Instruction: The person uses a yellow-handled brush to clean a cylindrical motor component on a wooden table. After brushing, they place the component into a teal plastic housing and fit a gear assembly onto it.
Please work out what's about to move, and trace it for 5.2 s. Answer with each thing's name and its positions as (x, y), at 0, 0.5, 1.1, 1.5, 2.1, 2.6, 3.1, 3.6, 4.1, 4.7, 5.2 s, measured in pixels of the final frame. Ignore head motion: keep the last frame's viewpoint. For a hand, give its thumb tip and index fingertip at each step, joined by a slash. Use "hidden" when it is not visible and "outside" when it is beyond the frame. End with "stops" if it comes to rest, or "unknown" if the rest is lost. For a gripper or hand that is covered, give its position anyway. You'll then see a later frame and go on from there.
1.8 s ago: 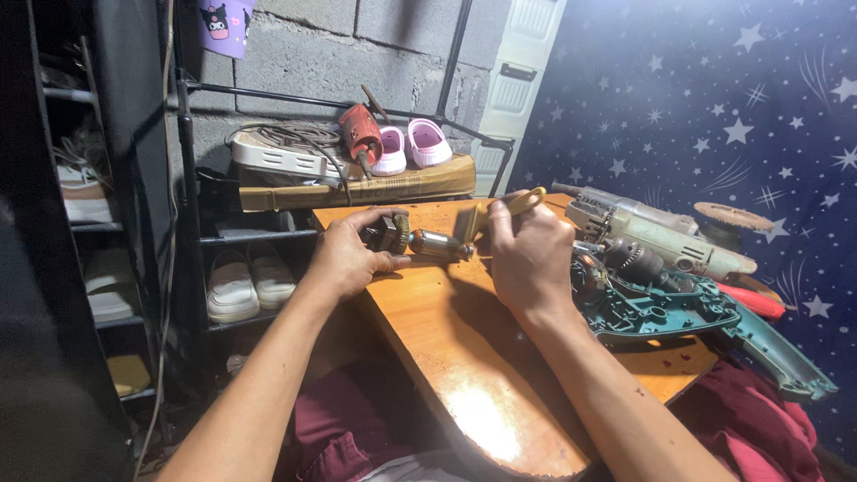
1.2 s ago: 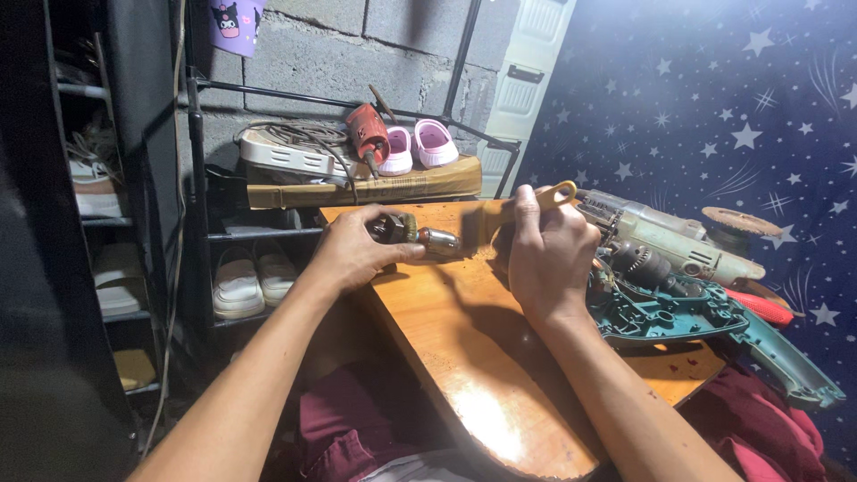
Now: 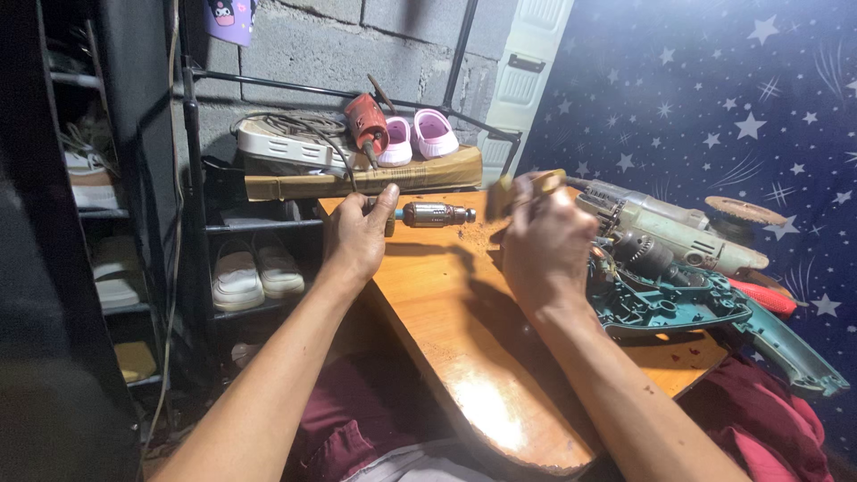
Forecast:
yellow-handled paintbrush: (522, 191) (486, 211) (494, 201) (442, 224) (442, 217) (446, 212) (451, 201) (455, 218) (452, 206) (452, 205) (455, 196)
cylindrical motor armature with fan: (420, 214) (421, 233) (425, 233) (407, 232) (404, 234) (410, 232) (419, 236) (405, 236) (416, 236) (412, 236) (421, 231)
left hand: (396, 187)/(386, 217) (414, 205)/(392, 232) (415, 253)/(391, 202) stops
right hand: (524, 173)/(515, 190) (490, 189)/(488, 204) (501, 181)/(485, 193) (445, 205)/(437, 220) (448, 202)/(439, 218) (456, 200)/(446, 210) (457, 193)/(448, 195) (460, 200)/(450, 216) (457, 196)/(449, 201) (456, 200)/(449, 204) (463, 191)/(455, 190)

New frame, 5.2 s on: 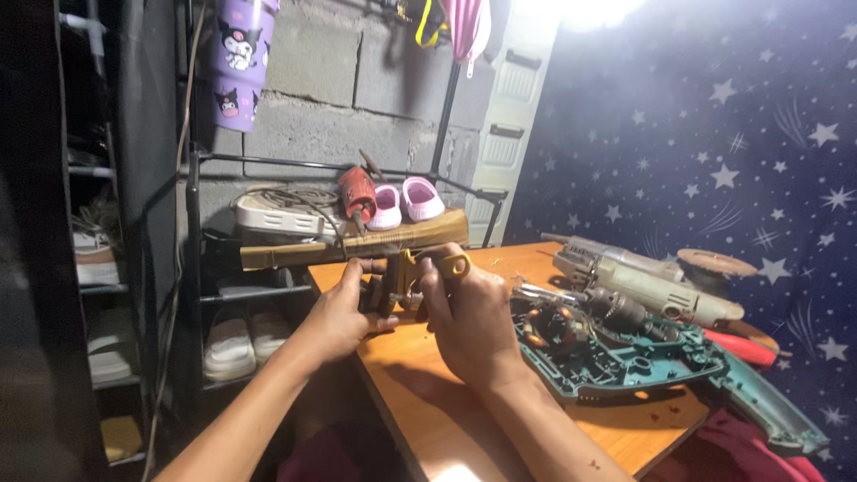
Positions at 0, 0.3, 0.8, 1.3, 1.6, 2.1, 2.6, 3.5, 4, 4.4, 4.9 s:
yellow-handled paintbrush: (422, 269) (420, 266) (426, 254) (409, 274) (411, 270) (409, 266) (424, 264) (417, 280) (424, 271) (449, 268) (451, 268)
cylindrical motor armature with fan: (403, 297) (399, 295) (403, 299) (391, 302) (390, 298) (392, 298) (399, 297) (382, 297) (402, 301) stops
right hand: (428, 265)/(422, 263) (421, 260)/(420, 261) (432, 262)/(427, 248) (413, 271)/(408, 261) (413, 267)/(406, 266) (416, 263)/(413, 258) (429, 259)/(420, 251) (423, 261)/(415, 267) (426, 262)/(417, 265) (453, 254)/(441, 261) (457, 256)/(443, 265)

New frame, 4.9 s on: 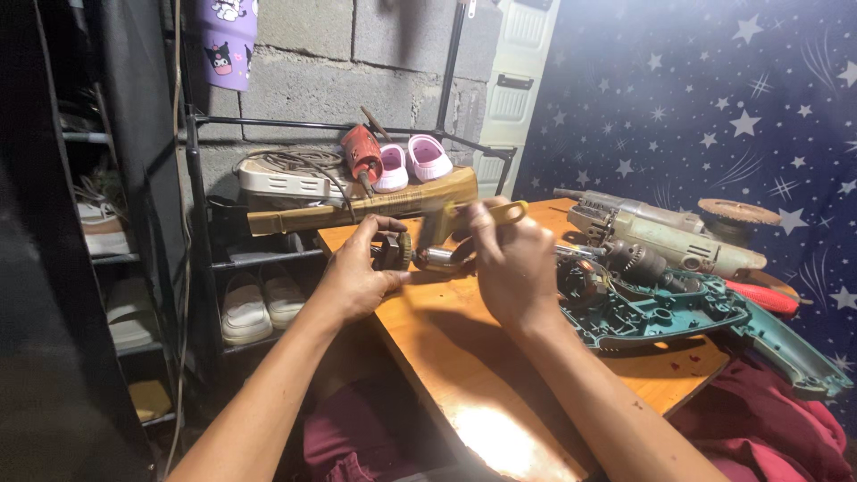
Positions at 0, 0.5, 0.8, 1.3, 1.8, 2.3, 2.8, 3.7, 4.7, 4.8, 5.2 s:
yellow-handled paintbrush: (471, 221) (488, 225) (476, 231) (444, 232) (439, 237) (459, 229) (460, 210) (442, 211) (442, 217) (436, 237) (444, 241)
cylindrical motor armature with fan: (424, 257) (424, 256) (421, 251) (404, 249) (400, 252) (411, 254) (420, 254) (415, 247) (412, 248) stops
left hand: (408, 278)/(399, 232) (413, 264)/(397, 240) (411, 256)/(396, 236) (412, 268)/(386, 225) (399, 277)/(389, 229) (378, 266)/(392, 237) (403, 256)/(376, 229) (403, 264)/(385, 214) (386, 254)/(392, 205) (377, 252)/(394, 203) (387, 255)/(393, 204)
right hand: (479, 207)/(463, 218) (498, 203)/(486, 223) (485, 207)/(474, 220) (452, 211)/(439, 232) (445, 217)/(433, 233) (472, 208)/(455, 226) (467, 194)/(445, 206) (450, 189)/(437, 213) (448, 208)/(441, 216) (441, 210)/(440, 229) (453, 209)/(444, 241)

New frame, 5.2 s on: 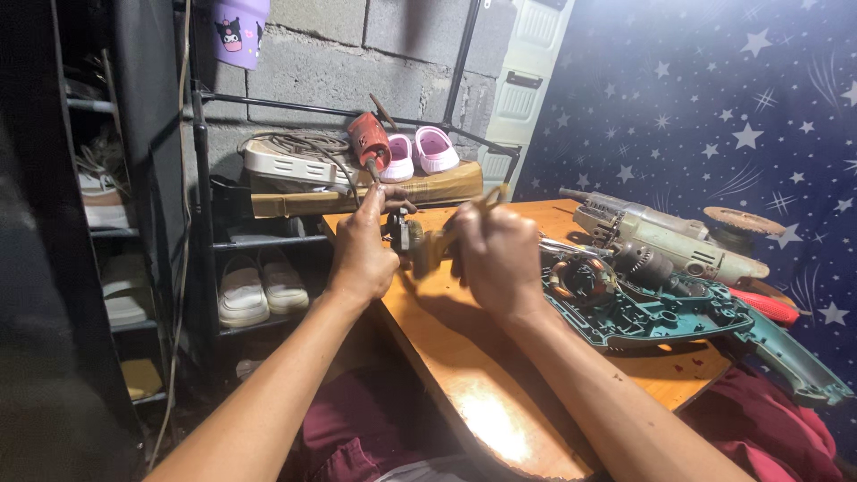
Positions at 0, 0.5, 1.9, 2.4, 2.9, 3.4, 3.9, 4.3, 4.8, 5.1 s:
yellow-handled paintbrush: (453, 233) (471, 212) (447, 227) (479, 197) (461, 219) (459, 207) (459, 226) (456, 221) (460, 227) (458, 228)
cylindrical motor armature with fan: (412, 236) (420, 240) (409, 236) (434, 241) (429, 244) (431, 245) (420, 241) stops
left hand: (392, 245)/(401, 193) (396, 245)/(404, 195) (408, 248)/(406, 205) (426, 259)/(415, 217) (424, 267)/(417, 211) (430, 268)/(415, 211) (431, 269)/(414, 211) (430, 268)/(415, 211) (416, 264)/(415, 212) (413, 264)/(414, 213)
right hand: (464, 202)/(451, 233) (479, 196)/(467, 211) (451, 208)/(444, 230) (486, 185)/(470, 195) (475, 197)/(456, 215) (472, 195)/(462, 208) (478, 202)/(462, 226) (465, 200)/(456, 218) (466, 203)/(459, 224) (467, 207)/(458, 231)

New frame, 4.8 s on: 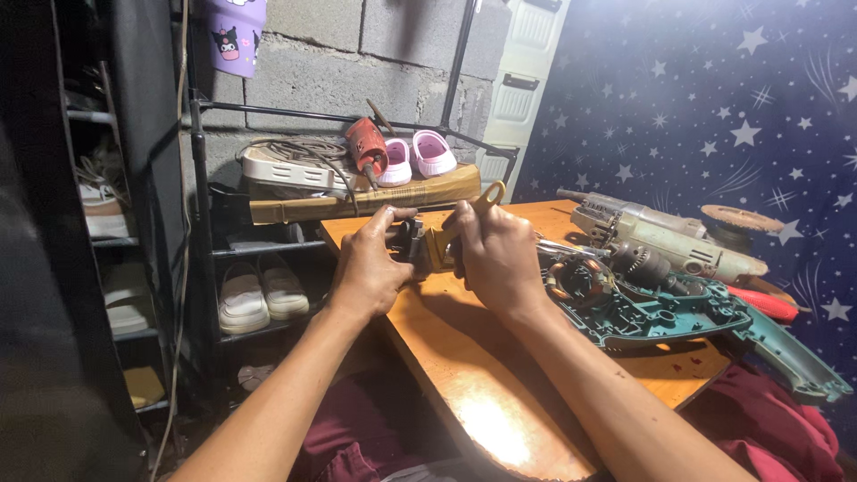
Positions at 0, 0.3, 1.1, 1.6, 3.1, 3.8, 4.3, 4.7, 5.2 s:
yellow-handled paintbrush: (457, 230) (455, 231) (478, 232) (480, 210) (468, 222) (462, 222) (469, 231) (467, 232) (472, 227)
cylindrical motor armature with fan: (416, 244) (416, 244) (416, 248) (405, 241) (415, 245) (410, 248) (418, 261) (409, 256) (411, 250)
left hand: (414, 267)/(412, 215) (411, 268)/(411, 216) (397, 265)/(386, 215) (389, 260)/(374, 209) (404, 236)/(375, 217) (404, 238)/(377, 221) (409, 250)/(380, 229) (406, 249)/(376, 224) (408, 250)/(381, 216)
right hand: (462, 206)/(455, 227) (463, 210)/(455, 234) (482, 204)/(474, 222) (485, 195)/(474, 213) (473, 208)/(462, 225) (466, 204)/(460, 220) (471, 218)/(461, 233) (470, 219)/(460, 238) (480, 215)/(467, 223)

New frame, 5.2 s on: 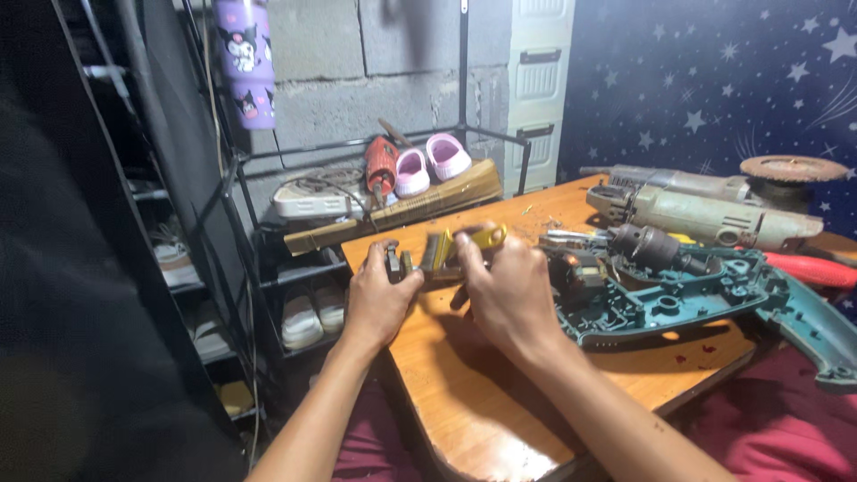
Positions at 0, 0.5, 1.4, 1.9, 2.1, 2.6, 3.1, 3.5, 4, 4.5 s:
yellow-handled paintbrush: (458, 248) (461, 248) (512, 231) (558, 227) (566, 229) (474, 255) (465, 255) (440, 250) (433, 258) (446, 249)
cylindrical motor armature with fan: (423, 270) (419, 270) (443, 269) (447, 264) (439, 263) (410, 249) (389, 209) (398, 228) (394, 233) (384, 236)
left hand: (418, 272)/(392, 243) (419, 280)/(389, 247) (426, 290)/(411, 247) (441, 282)/(412, 259) (440, 281)/(415, 261) (411, 264)/(382, 237) (386, 228)/(353, 206) (397, 246)/(366, 226) (395, 249)/(359, 230) (386, 252)/(347, 233)
right hand: (460, 236)/(456, 244) (462, 243)/(459, 250) (518, 230)/(500, 215) (570, 243)/(555, 221) (562, 234)/(543, 206) (475, 263)/(461, 239) (462, 239)/(474, 244) (455, 233)/(450, 247) (446, 241)/(443, 255) (453, 239)/(452, 250)

